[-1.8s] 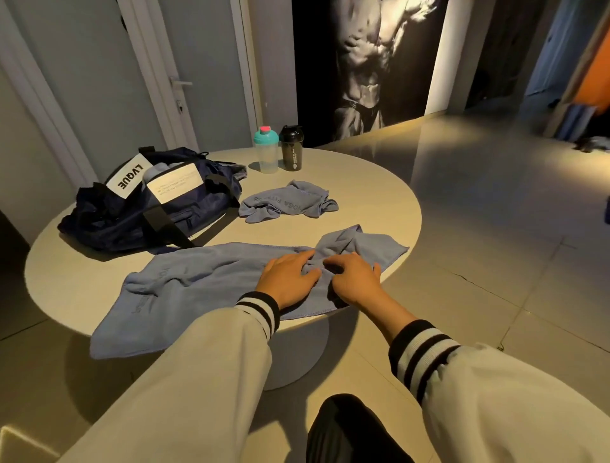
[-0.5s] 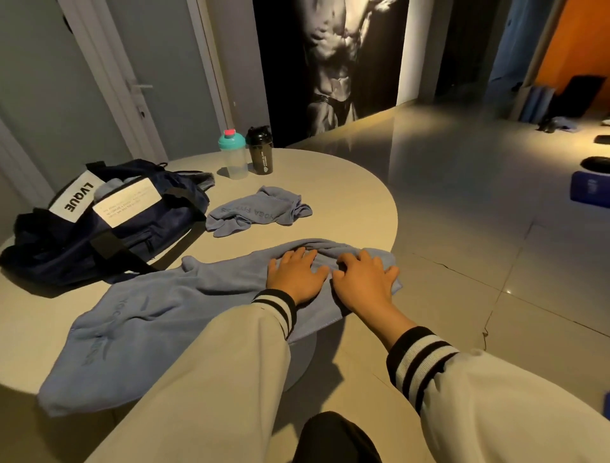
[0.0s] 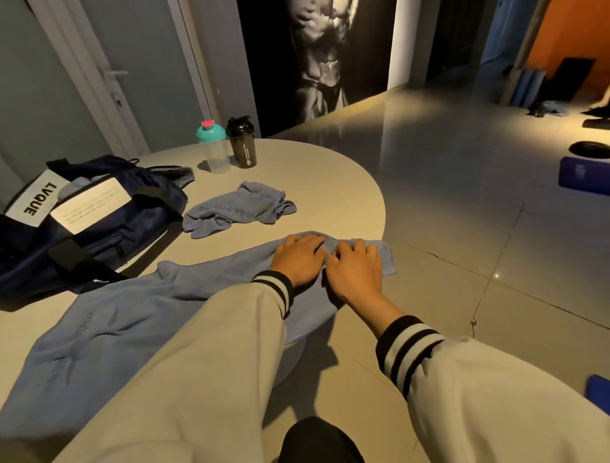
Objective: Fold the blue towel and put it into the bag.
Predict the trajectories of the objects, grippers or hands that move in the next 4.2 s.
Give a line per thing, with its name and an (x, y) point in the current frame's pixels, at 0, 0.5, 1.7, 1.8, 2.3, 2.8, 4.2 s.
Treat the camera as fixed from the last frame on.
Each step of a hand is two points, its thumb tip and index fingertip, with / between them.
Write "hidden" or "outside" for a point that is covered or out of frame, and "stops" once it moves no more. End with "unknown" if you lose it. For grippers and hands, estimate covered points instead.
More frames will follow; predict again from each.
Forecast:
blue towel: (200, 301) (207, 295) (208, 286) (209, 283) (214, 288) (178, 303) (195, 314)
left hand: (321, 246)/(322, 236) (316, 240)/(305, 214) (332, 248)/(334, 247) (333, 246)/(336, 230) (341, 245)/(344, 242) (228, 225)/(247, 225) (153, 323)/(155, 297)
right hand: (336, 250)/(338, 253) (334, 257)/(332, 241) (351, 256)/(351, 246) (353, 260)/(350, 249) (352, 244)/(348, 233) (252, 238)/(238, 223) (198, 345)/(175, 329)

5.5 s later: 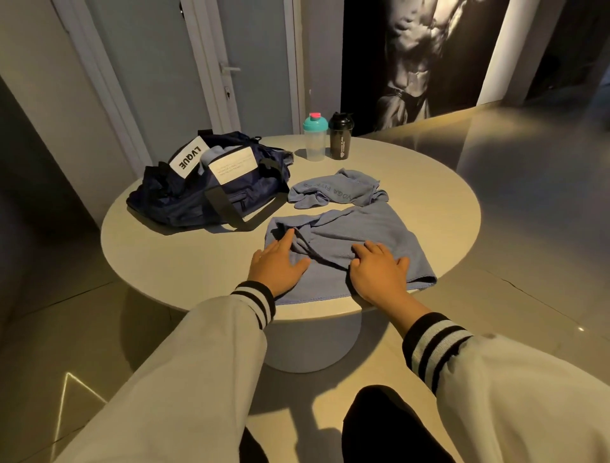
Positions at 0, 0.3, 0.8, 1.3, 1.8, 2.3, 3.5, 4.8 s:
left hand: (307, 255)/(292, 228) (283, 259)/(276, 241) (268, 257)/(273, 250) (279, 250)/(285, 243) (267, 252)/(268, 233) (258, 263)/(268, 252) (276, 278)/(284, 264) (320, 279)/(321, 270)
right hand: (358, 257)/(356, 247) (307, 258)/(308, 243) (303, 280)/(297, 286) (301, 272)/(284, 264) (290, 267)/(297, 250) (308, 271)/(291, 269) (304, 291)/(289, 288) (364, 275)/(355, 269)

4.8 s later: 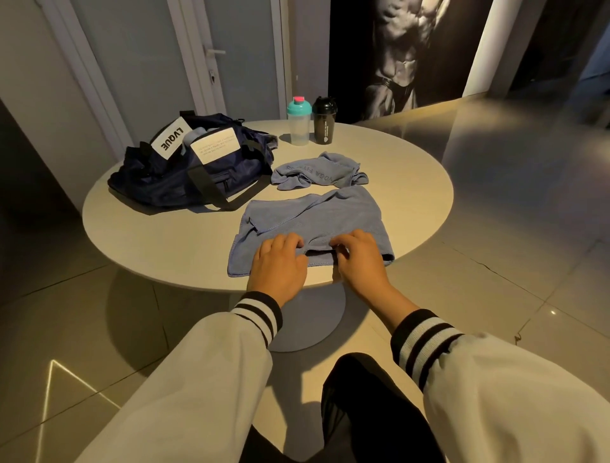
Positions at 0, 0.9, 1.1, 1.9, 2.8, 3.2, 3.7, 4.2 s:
left hand: (299, 251)/(300, 244) (348, 255)/(349, 247) (348, 255)/(349, 252) (339, 241)/(341, 235) (264, 187)/(257, 188) (258, 196)/(246, 187) (243, 213)/(241, 193) (246, 216)/(246, 195)
right hand: (340, 247)/(332, 242) (383, 258)/(375, 248) (383, 260)/(374, 250) (367, 234)/(369, 230) (304, 194)/(307, 183) (289, 201)/(293, 190) (251, 212)/(260, 202) (263, 205)/(259, 205)

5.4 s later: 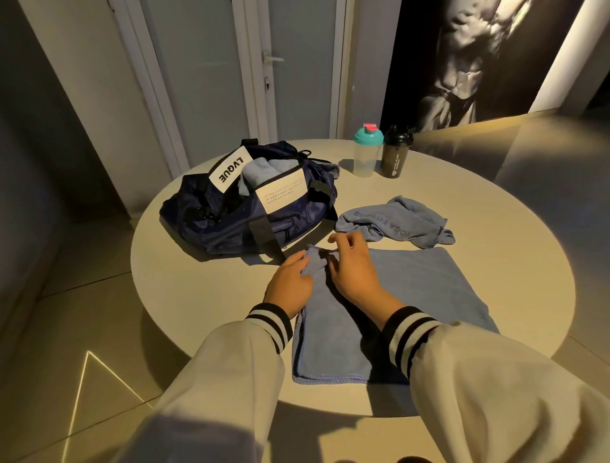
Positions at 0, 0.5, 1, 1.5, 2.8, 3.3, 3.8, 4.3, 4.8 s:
left hand: (303, 273)/(306, 253) (302, 280)/(307, 256) (304, 282)/(309, 265) (305, 297)/(312, 276) (345, 281)/(329, 258) (344, 284)/(330, 257) (381, 294)/(374, 263) (431, 317)/(434, 296) (468, 360)/(465, 330)
right hand: (331, 256)/(331, 241) (322, 269)/(327, 262) (335, 288)/(331, 274) (344, 297)/(338, 282) (381, 276)/(381, 269) (385, 279)/(387, 270) (421, 282)/(426, 268) (452, 306)/(451, 301) (488, 345)/(486, 326)

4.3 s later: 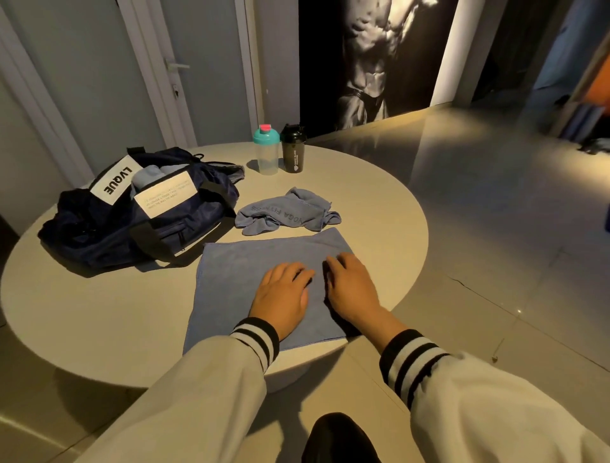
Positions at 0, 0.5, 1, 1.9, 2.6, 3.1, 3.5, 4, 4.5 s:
blue towel: (274, 288) (274, 293) (282, 301) (273, 301) (239, 302) (237, 305) (237, 310) (239, 321) (228, 308)
left hand: (309, 287)/(312, 269) (334, 315)/(336, 292) (354, 347)/(351, 328) (317, 304)/(326, 295) (203, 313)/(205, 289) (224, 354)/(233, 324) (209, 350)/(217, 347) (228, 379)/(218, 364) (202, 305)/(199, 300)
right hand: (329, 275)/(330, 271) (353, 301)/(353, 285) (371, 307)/(373, 305) (343, 286)/(326, 270) (232, 342)/(235, 319) (231, 339)/(231, 323) (241, 359)/(244, 351) (246, 386)/(247, 366) (241, 322)/(242, 300)

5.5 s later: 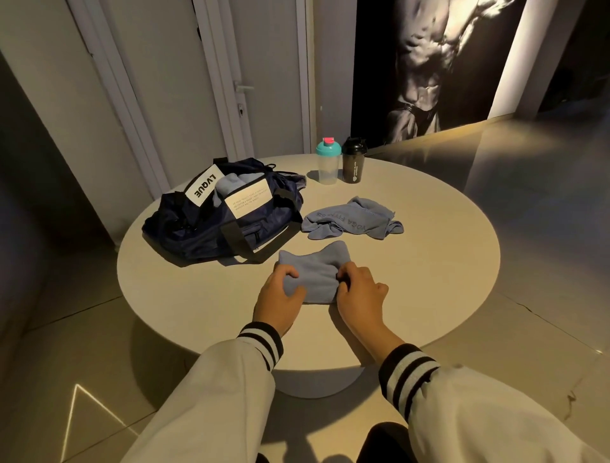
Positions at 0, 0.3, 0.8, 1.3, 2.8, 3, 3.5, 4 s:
blue towel: (314, 274) (316, 276) (316, 279) (316, 278) (295, 278) (287, 246) (255, 177) (206, 182)
left hand: (302, 287)/(299, 276) (288, 280)/(297, 274) (289, 284)/(288, 268) (311, 305)/(310, 283) (294, 271)/(276, 252) (289, 241)/(275, 219) (257, 173)/(257, 157) (207, 173)/(201, 169)
right hand: (350, 281)/(339, 275) (346, 284)/(335, 275) (343, 285)/(346, 284) (330, 293)/(327, 281) (307, 274)/(305, 264) (296, 242)/(295, 240) (270, 174)/(263, 171) (234, 167)/(226, 170)

